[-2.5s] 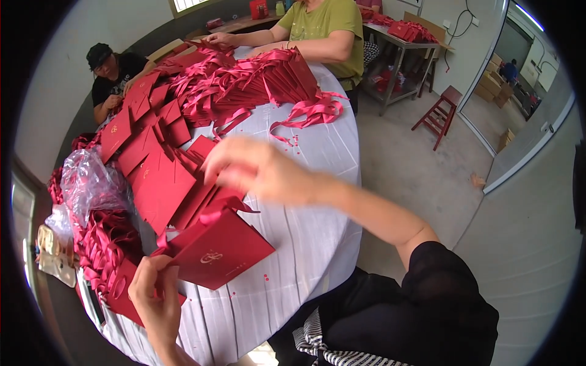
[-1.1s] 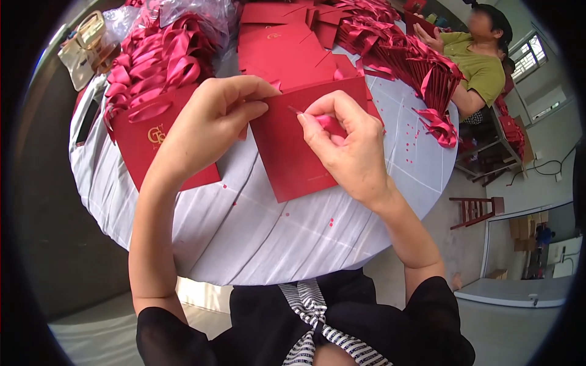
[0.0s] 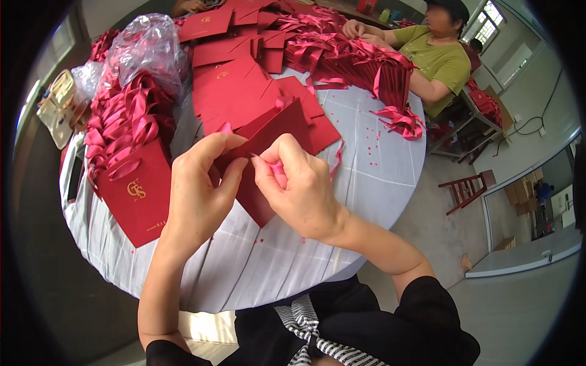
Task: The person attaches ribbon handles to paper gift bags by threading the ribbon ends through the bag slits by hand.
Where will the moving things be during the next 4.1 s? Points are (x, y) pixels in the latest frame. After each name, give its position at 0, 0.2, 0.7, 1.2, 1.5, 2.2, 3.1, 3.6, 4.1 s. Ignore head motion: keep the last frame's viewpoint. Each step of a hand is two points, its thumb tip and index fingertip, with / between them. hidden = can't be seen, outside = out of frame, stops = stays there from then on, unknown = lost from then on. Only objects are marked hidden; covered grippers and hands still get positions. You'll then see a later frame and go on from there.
red paper gift bag with gold logo: (261, 165) (268, 158) (293, 151) (278, 168) (280, 181) (283, 181) (286, 167) (286, 167) (306, 173)
pink satin ribbon: (277, 172) (280, 170) (332, 180) (354, 166) (288, 204) (294, 206) (292, 181) (287, 171) (334, 170)
left hand: (241, 161)/(243, 141) (239, 165)/(242, 145) (236, 166)/(245, 150) (234, 177)/(247, 166) (244, 173)/(236, 145) (265, 179)/(258, 164) (258, 172)/(249, 155) (248, 165)/(258, 148) (275, 154)/(261, 156)
right hand: (260, 159)/(278, 160) (257, 163)/(273, 161) (252, 169)/(266, 165) (265, 167)/(281, 146) (260, 162)/(274, 159) (264, 142)/(271, 146) (240, 59)/(254, 67) (315, 179)/(319, 175) (388, 176)/(388, 169)

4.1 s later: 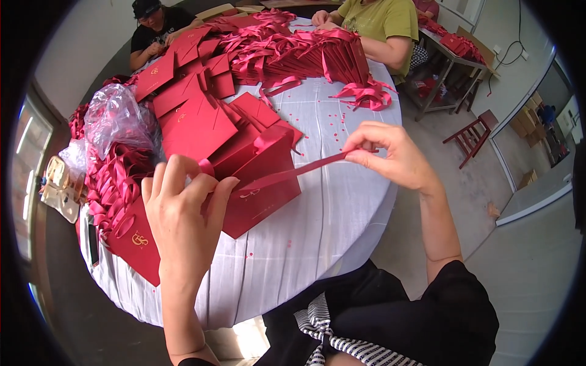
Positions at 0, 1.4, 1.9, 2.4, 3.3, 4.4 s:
red paper gift bag with gold logo: (256, 188) (258, 189) (270, 184) (269, 181) (269, 178) (282, 183)
pink satin ribbon: (293, 172) (283, 179) (287, 169) (282, 157) (298, 174) (271, 103)
left hand: (222, 181)/(212, 186) (253, 155)/(251, 144) (257, 157)/(264, 142) (256, 164)/(265, 145) (269, 165)/(265, 142) (274, 167)/(265, 153)
right hand: (351, 159)/(349, 153) (272, 160)/(283, 169) (275, 158)/(278, 165) (275, 160)/(283, 160) (275, 145)/(285, 145) (268, 45)/(265, 56)

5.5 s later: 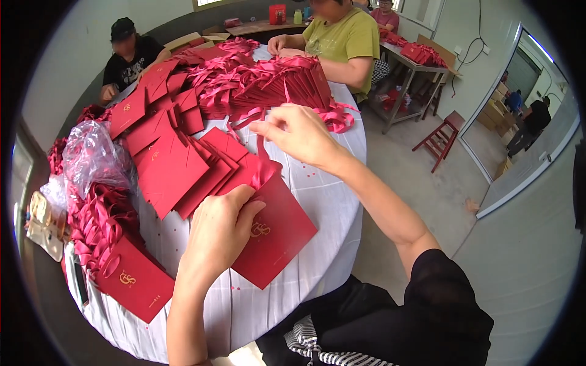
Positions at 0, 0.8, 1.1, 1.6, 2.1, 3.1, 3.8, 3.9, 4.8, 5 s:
red paper gift bag with gold logo: (267, 227) (276, 239) (276, 240) (272, 241) (272, 241) (249, 243) (257, 267) (256, 266) (194, 286) (138, 298)
pink satin ribbon: (263, 160) (266, 164) (270, 163) (263, 162) (265, 166) (226, 207) (210, 223) (208, 223) (168, 264) (112, 272)
left hand: (257, 205)/(246, 208) (268, 216)/(258, 216) (269, 218)/(260, 218) (258, 220)/(257, 216) (258, 220)/(257, 214) (204, 206)/(208, 213) (192, 213)/(190, 228) (190, 210)/(186, 224) (142, 274)/(145, 262) (94, 288)/(90, 277)
right hand: (253, 128)/(272, 139) (257, 137)/(244, 155) (261, 126)/(250, 137) (262, 120)/(250, 128) (261, 148)/(238, 150) (233, 177)/(230, 191) (235, 210)/(235, 214) (235, 212)/(234, 215) (176, 224)/(176, 228) (126, 239)/(133, 233)

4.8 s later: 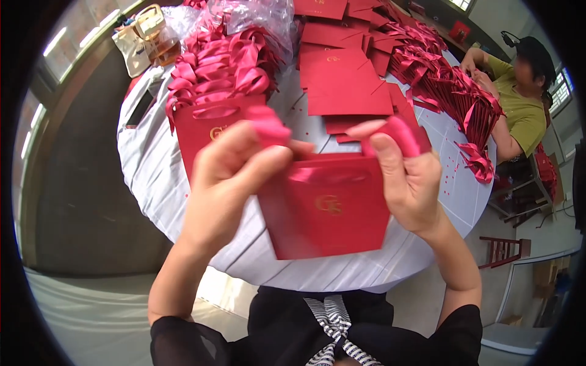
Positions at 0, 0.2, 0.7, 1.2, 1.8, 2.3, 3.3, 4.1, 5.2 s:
red paper gift bag with gold logo: (325, 206) (240, 168) (233, 176) stops
pink satin ribbon: (325, 165) (231, 116) (220, 136) stops
red paper gift bag with gold logo: (343, 84) (343, 84) (343, 85) (350, 109) (406, 166) (411, 173) (360, 147) (373, 149) (361, 135)
bunch of loose pink ribbons: (476, 162) (476, 162) (476, 162) (476, 162) (476, 162) (476, 162) (445, 145) (449, 151) (457, 149)
left hand: (280, 149)/(291, 140) (182, 114)/(184, 100) (211, 172)/(167, 136) (312, 162)/(322, 130) (385, 158)/(400, 122) (395, 169)/(425, 152) (329, 138)/(347, 125) (338, 151)/(369, 126) (325, 130)/(350, 108)
right hand: (371, 138)/(359, 139) (299, 100)/(299, 102) (377, 99)/(395, 87) (384, 108)/(391, 103) (443, 192)/(450, 185) (440, 191)/(448, 168) (437, 153)/(437, 139) (433, 145)/(440, 147) (439, 184)/(444, 180)

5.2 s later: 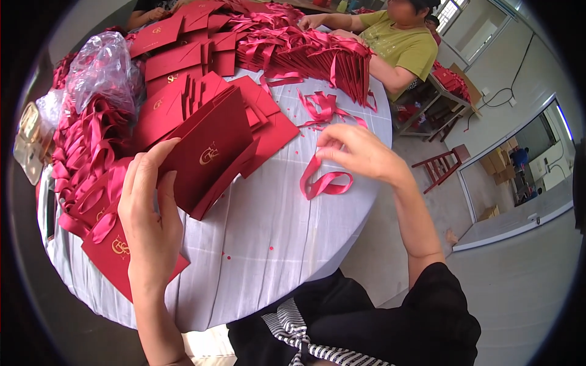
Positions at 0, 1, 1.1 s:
red paper gift bag with gold logo: (209, 154) (226, 173) (228, 173)
pink satin ribbon: (322, 178) (226, 145) (223, 146)
left hand: (165, 174)/(172, 143) (180, 173)/(187, 146) (181, 174)/(189, 148)
right hand: (320, 153)/(326, 146) (235, 146)/(230, 156) (229, 147)/(227, 157)

